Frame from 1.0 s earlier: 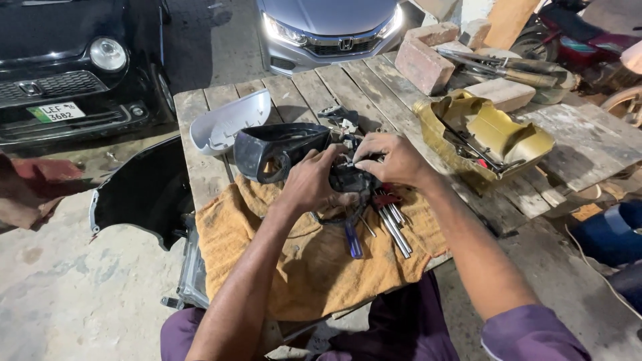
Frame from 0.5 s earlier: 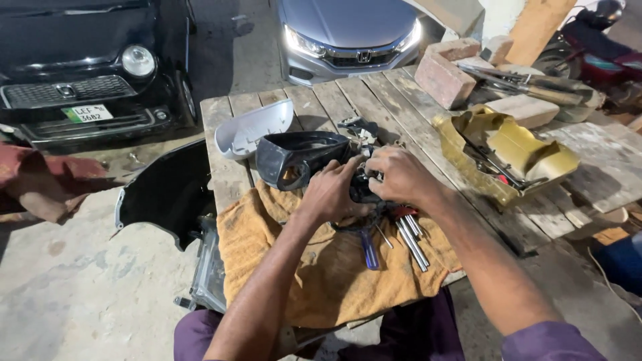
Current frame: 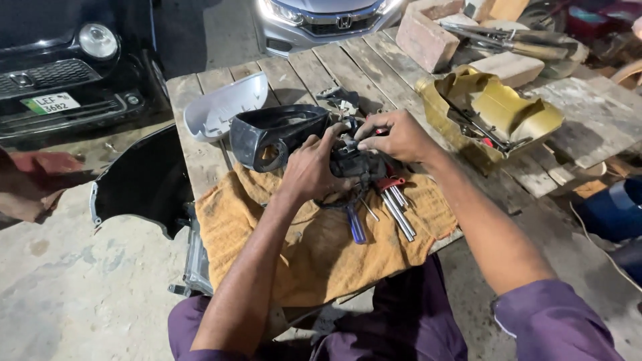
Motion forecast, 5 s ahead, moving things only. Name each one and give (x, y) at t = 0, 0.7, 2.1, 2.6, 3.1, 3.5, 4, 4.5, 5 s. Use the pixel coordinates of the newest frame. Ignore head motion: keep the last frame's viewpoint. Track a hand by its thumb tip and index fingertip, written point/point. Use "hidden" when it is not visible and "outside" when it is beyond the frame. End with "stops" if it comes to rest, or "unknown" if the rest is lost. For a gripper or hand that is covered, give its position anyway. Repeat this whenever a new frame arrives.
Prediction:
small white mirror part: hidden hidden hidden hidden hidden hidden (343, 140) (352, 153) (352, 152)
left hand: (356, 186)/(343, 129) (356, 184)/(336, 134) (344, 141)/(338, 140) (343, 141)/(334, 148) (342, 140)/(334, 151) (342, 140)/(334, 151) (353, 168)/(332, 155) (355, 191)/(334, 158) (351, 195)/(333, 156)
right hand: (361, 145)/(360, 135) (360, 151)/(349, 151) (349, 140)/(347, 131) (349, 143)/(346, 136) (356, 149)/(350, 134) (350, 148)/(349, 138) (351, 141)/(350, 135) (360, 150)/(358, 145) (366, 150)/(362, 151)

